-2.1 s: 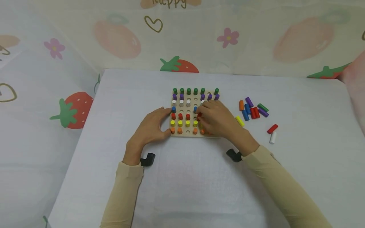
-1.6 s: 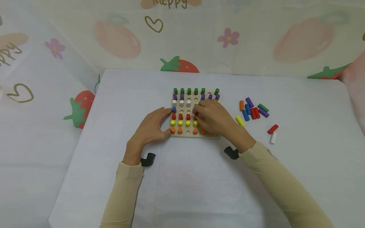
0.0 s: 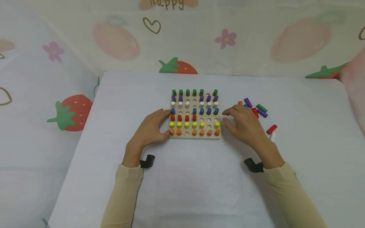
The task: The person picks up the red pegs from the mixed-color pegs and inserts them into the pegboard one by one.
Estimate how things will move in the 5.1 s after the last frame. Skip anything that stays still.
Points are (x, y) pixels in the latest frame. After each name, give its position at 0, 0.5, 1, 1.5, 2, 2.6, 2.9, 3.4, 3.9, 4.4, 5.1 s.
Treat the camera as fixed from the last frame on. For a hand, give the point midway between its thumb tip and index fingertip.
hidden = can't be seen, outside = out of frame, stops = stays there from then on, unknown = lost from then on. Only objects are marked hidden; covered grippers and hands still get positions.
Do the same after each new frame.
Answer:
red peg: hidden hidden (251, 111) (250, 113) (250, 114) (251, 116) (249, 116) (236, 116) (222, 115) (214, 116) (203, 117)
right hand: (218, 118) (231, 116) (245, 114) (246, 117) (248, 118) (247, 116) (244, 116) (232, 115) (218, 116) (209, 116) (199, 118)

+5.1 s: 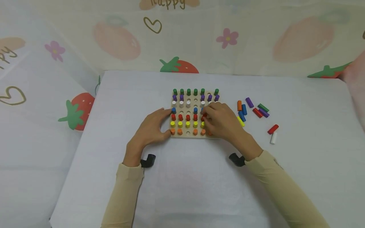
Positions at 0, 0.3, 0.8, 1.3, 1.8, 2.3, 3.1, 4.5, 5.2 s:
right hand: (200, 118) (198, 119) (201, 118) (211, 116) (226, 115) (245, 114) (251, 115) (254, 118) (251, 116)

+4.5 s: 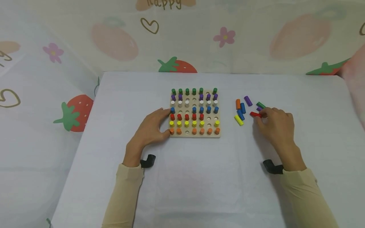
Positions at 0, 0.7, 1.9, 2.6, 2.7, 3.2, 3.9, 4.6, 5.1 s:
red peg: (255, 115) (253, 114) (228, 115) (216, 115) (215, 115) (210, 116) stops
right hand: (253, 117) (250, 114) (223, 114) (212, 114) (210, 114) (206, 116) (204, 117) (205, 118) (214, 119)

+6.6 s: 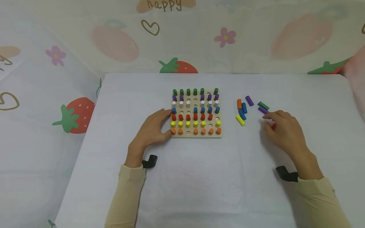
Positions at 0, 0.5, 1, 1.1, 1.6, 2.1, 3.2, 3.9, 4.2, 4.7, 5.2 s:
red peg: (274, 127) (272, 127) (272, 125) (271, 125) (273, 126) (272, 123) (258, 119) (235, 115) (229, 115) (222, 116) (218, 116)
right hand: (258, 122) (266, 125) (268, 125) (268, 125) (270, 126) (269, 126) (252, 120) (231, 116) (225, 116) (217, 116) (213, 117)

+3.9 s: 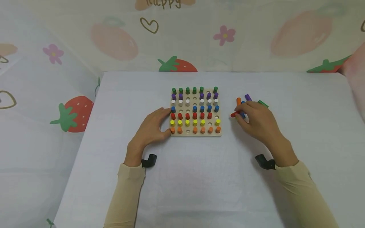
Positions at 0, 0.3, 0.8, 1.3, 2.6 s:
red peg: (235, 114) (229, 114) (221, 114) (217, 115) (218, 114)
right hand: (231, 115) (225, 114) (217, 115) (212, 116) (211, 116)

